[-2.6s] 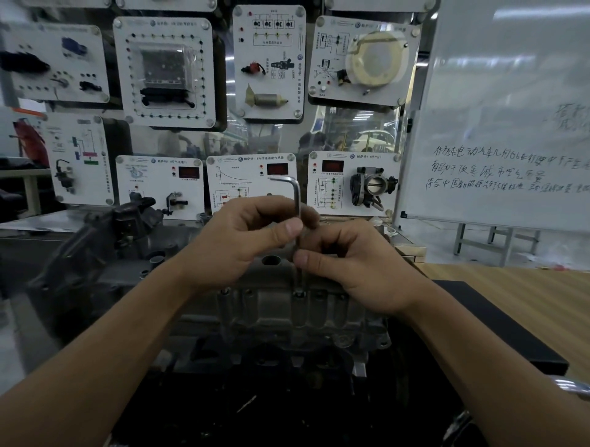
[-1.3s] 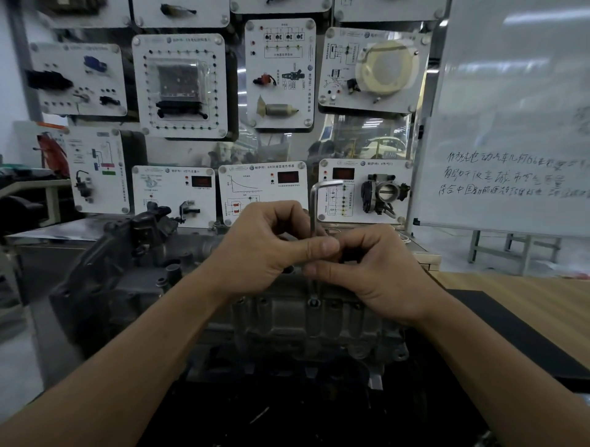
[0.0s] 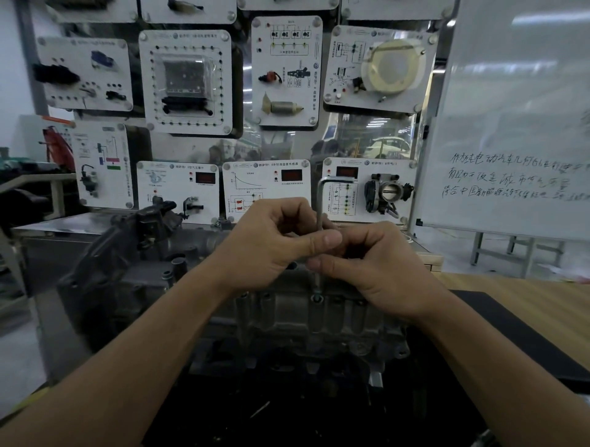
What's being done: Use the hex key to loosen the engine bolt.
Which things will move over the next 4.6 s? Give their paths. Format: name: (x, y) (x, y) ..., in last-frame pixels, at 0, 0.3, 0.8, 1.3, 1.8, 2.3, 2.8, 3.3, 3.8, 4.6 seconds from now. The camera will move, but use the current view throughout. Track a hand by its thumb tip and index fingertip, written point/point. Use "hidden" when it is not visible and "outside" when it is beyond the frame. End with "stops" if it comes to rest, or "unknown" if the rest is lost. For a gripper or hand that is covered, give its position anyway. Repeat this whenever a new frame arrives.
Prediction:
left hand: (330, 234)/(313, 237) (332, 234)/(344, 234) (317, 223)/(338, 218) (332, 236)/(333, 236) (326, 230)/(344, 228) (324, 227)/(334, 224) (329, 237)/(330, 233) (329, 235)/(342, 232) (323, 229)/(342, 221) (320, 222)/(339, 214)
right hand: (311, 259)/(312, 255) (315, 259)/(307, 259) (315, 257)/(317, 267) (312, 263)/(316, 265) (317, 258)/(311, 268) (314, 259)/(317, 268) (311, 264)/(313, 262) (319, 256)/(314, 263) (319, 255)/(310, 260) (319, 244)/(323, 266)

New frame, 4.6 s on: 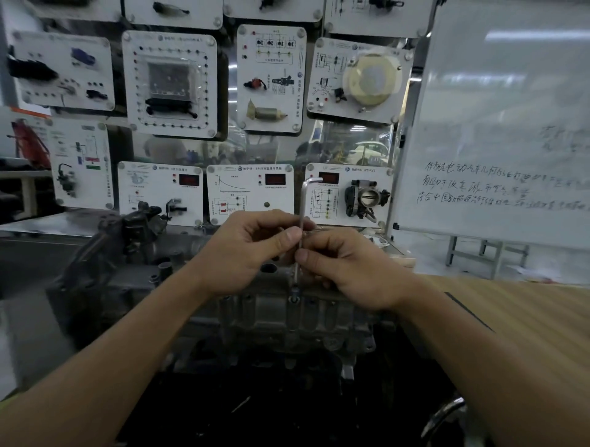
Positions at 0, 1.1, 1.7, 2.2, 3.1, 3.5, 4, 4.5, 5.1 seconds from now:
silver L-shaped hex key: (300, 232) (373, 240) (376, 249) (375, 249) (374, 251) (370, 243) (374, 245) (374, 243) (372, 251)
left hand: (296, 231)/(313, 224) (373, 243)/(387, 244) (399, 248)/(377, 249) (382, 246)/(394, 242) (378, 245)/(390, 240) (395, 248)/(374, 243) (375, 245)/(394, 241) (400, 250)/(371, 246) (376, 244)/(394, 239)
right hand: (296, 251)/(300, 271) (362, 270)/(381, 296) (357, 274)/(370, 287) (360, 280)/(372, 298) (365, 271)/(371, 297) (350, 279)/(370, 290) (363, 272)/(367, 298) (351, 278)/(371, 293) (363, 275)/(366, 303)

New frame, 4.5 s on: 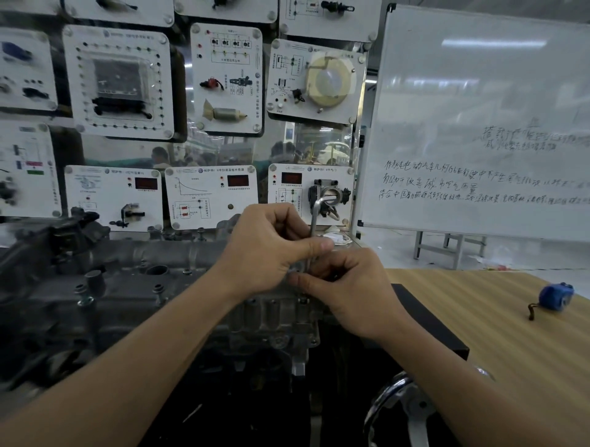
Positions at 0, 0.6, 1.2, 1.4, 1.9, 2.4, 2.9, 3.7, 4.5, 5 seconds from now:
left hand: (332, 245)/(306, 243) (311, 240)/(329, 234) (331, 248)/(304, 245) (334, 241)/(304, 240) (317, 234)/(321, 238) (307, 240)/(322, 235) (327, 237)/(301, 241) (328, 248)/(305, 246) (327, 239)/(301, 240) (308, 239)/(323, 234)
right hand: (290, 276)/(309, 288) (301, 272)/(303, 299) (297, 274)/(304, 278) (299, 273)/(304, 282) (296, 270)/(302, 283) (301, 269)/(307, 292) (292, 270)/(302, 285) (291, 272)/(302, 278) (291, 272)/(305, 277) (303, 268)/(300, 285)

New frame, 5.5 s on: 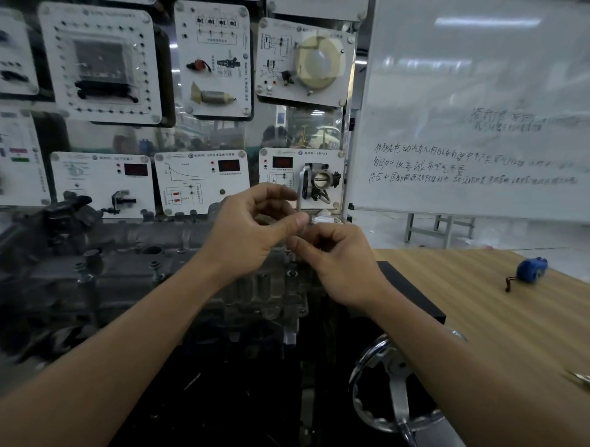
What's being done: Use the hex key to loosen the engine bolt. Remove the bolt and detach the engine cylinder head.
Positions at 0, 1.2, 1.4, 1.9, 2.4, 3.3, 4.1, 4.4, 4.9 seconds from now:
silver L-shaped hex key: (298, 212) (295, 213) (292, 211) (300, 206) (418, 241) hidden hidden hidden hidden
long steel engine bolt: (227, 275) (227, 275) (227, 275) hidden hidden hidden (250, 224) (184, 312) hidden
left hand: (305, 217)/(299, 198) (302, 216)/(315, 203) (310, 209)/(300, 209) (295, 274)/(294, 260) (316, 274)/(317, 244) outside/(584, 392) (197, 218)/(245, 238) (169, 271)/(207, 268) (163, 254)/(200, 257)
right hand: (288, 239)/(295, 255) (286, 238)/(289, 256) (284, 244)/(297, 257) (289, 224)/(301, 249) (414, 269)/(436, 307) outside (231, 175)/(248, 196) (189, 233)/(216, 247) (137, 253)/(161, 265)

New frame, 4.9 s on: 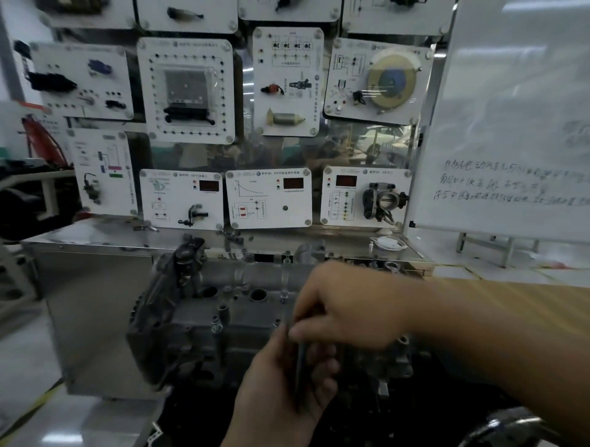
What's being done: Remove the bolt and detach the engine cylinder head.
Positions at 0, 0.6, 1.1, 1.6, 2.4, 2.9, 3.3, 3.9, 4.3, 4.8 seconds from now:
bunch of long steel bolts: (301, 369) (231, 383) (199, 405) (182, 352) (208, 266) (223, 258) (237, 259) (242, 259) (290, 259) (301, 267)
left hand: (291, 318)/(329, 329) (230, 344)/(240, 344) (202, 351)/(219, 358) (182, 304)/(213, 306) (198, 233)/(221, 236) (221, 227)/(239, 227) (229, 232)/(251, 231) (233, 233)/(255, 231) (290, 231)/(307, 232) (297, 243)/(315, 240)
right hand: (285, 330)/(299, 336) (254, 281)/(267, 287) (195, 317)/(216, 309) (156, 289)/(194, 300) (250, 239)/(249, 239) (221, 217)/(226, 221) (288, 257)/(296, 258) (279, 206)/(280, 212) (278, 224)/(287, 231) (329, 256)/(345, 254)

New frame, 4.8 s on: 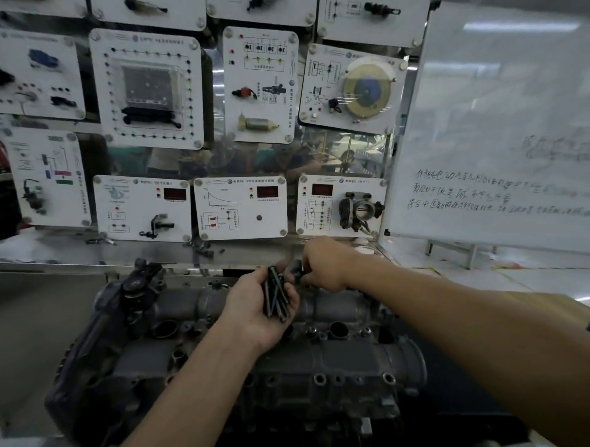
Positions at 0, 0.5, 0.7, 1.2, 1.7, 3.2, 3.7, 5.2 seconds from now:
bunch of long steel bolts: (275, 294) (305, 296) (303, 299) (322, 306) (305, 304) (227, 307) (207, 302) outside
left hand: (269, 267)/(290, 263) (304, 265)/(322, 264) (302, 272)/(324, 271) (322, 268)/(344, 273) (308, 274)/(325, 275) (225, 278)/(247, 269) (202, 275)/(224, 269) outside
right hand: (306, 278)/(323, 277) (301, 253)/(303, 254) (347, 277)/(361, 280) (313, 270)/(313, 269) (361, 329)/(372, 323) (212, 273)/(223, 273) (258, 321)/(265, 323) outside

